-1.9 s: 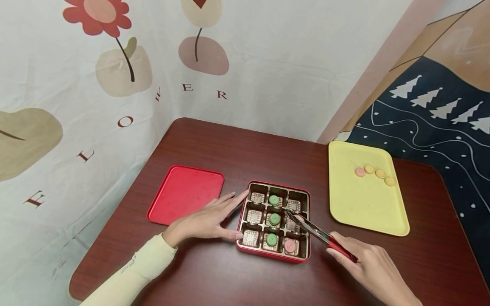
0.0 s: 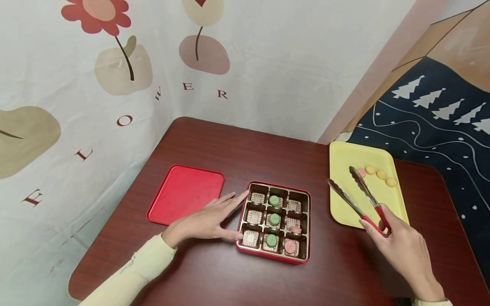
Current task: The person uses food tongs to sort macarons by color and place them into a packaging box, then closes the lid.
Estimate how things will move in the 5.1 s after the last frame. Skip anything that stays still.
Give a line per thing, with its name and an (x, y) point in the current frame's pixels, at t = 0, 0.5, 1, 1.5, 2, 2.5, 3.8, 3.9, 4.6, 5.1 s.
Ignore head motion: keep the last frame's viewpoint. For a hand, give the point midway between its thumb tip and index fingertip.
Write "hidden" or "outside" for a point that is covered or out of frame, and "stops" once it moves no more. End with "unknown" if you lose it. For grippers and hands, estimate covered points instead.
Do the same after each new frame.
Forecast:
metal tongs with red handles: (368, 212) (388, 200) (384, 200) (383, 201) (387, 205) (382, 211) (327, 223) (327, 222) (338, 221) (386, 207)
pink macaron: (361, 172) (361, 172) (361, 172) (368, 183) (372, 183) (366, 189) (299, 201) (298, 202) (295, 205) (295, 205)
right hand: (364, 219) (383, 208) (379, 204) (380, 206) (383, 210) (377, 215) (324, 228) (324, 228) (335, 227) (382, 214)

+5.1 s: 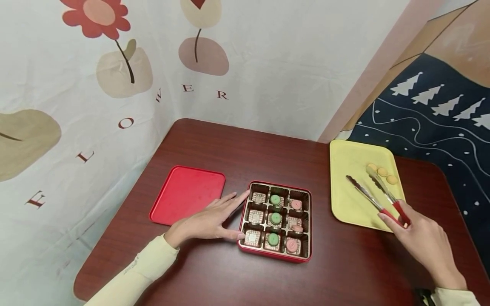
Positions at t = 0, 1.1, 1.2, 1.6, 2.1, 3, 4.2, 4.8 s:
metal tongs with red handles: (387, 205) (405, 206) (404, 206) (404, 207) (399, 210) (350, 217) (283, 246) (287, 249)
yellow macaron: (392, 179) (392, 179) (388, 180) (388, 185) (383, 189) (325, 192) (257, 236) (250, 235)
right hand: (383, 211) (401, 209) (401, 209) (399, 211) (394, 213) (346, 221) (280, 252) (283, 250)

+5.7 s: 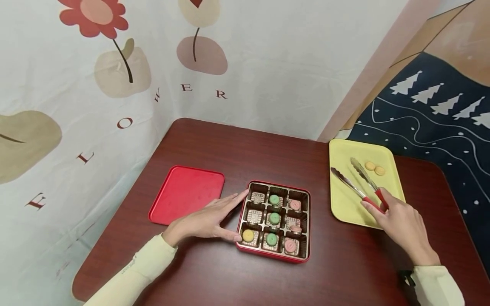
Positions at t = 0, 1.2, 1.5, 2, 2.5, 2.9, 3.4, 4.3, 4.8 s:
metal tongs with red handles: (371, 195) (400, 197) (400, 198) (393, 203) (386, 210) (368, 211) (331, 214) (289, 227) (289, 227)
yellow macaron: (380, 170) (380, 170) (380, 170) (376, 179) (368, 187) (345, 186) (304, 193) (260, 213) (257, 215)
right hand: (365, 200) (396, 203) (394, 203) (388, 207) (381, 214) (364, 216) (327, 223) (285, 233) (285, 231)

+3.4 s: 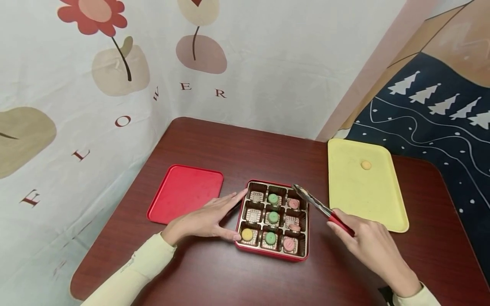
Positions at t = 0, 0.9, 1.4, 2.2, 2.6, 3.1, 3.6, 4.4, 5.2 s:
metal tongs with red handles: (329, 213) (288, 226) (287, 225) (299, 226) (330, 210) (366, 192) (382, 188) (385, 192) (388, 192)
yellow macaron: (302, 192) (259, 212) (256, 214) (251, 216) stops
right hand: (325, 221) (284, 231) (284, 229) (296, 228) (325, 213) (362, 197) (378, 195) (379, 199) (384, 197)

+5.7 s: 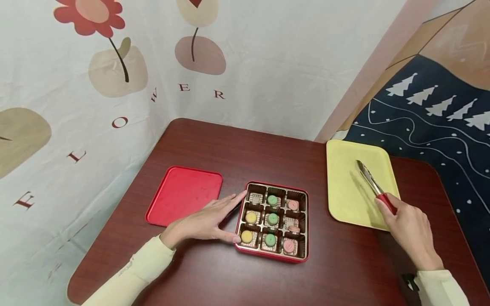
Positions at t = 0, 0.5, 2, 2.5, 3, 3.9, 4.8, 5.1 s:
metal tongs with red handles: (379, 193) (347, 197) (284, 210) (284, 210) (287, 213) (324, 212) (390, 211) (408, 214)
yellow macaron: (363, 168) (326, 172) (259, 192) (258, 192) (257, 199) stops
right hand: (376, 198) (342, 204) (280, 212) (280, 212) (281, 214) (316, 221) (384, 219) (402, 224)

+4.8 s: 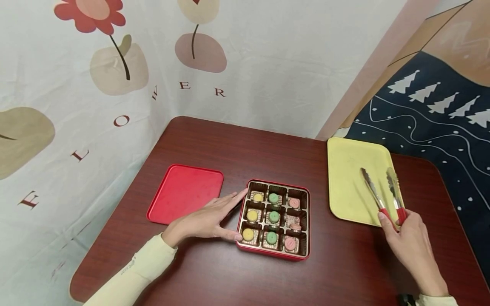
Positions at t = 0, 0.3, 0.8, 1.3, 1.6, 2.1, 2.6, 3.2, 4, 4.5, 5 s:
metal tongs with red handles: (391, 209) (409, 212) (420, 219) (424, 219) (427, 223) stops
right hand: (385, 217) (403, 222) (421, 227) (426, 225) (431, 230) (429, 233) (426, 215) (367, 196) (302, 190) (267, 185) (235, 190)

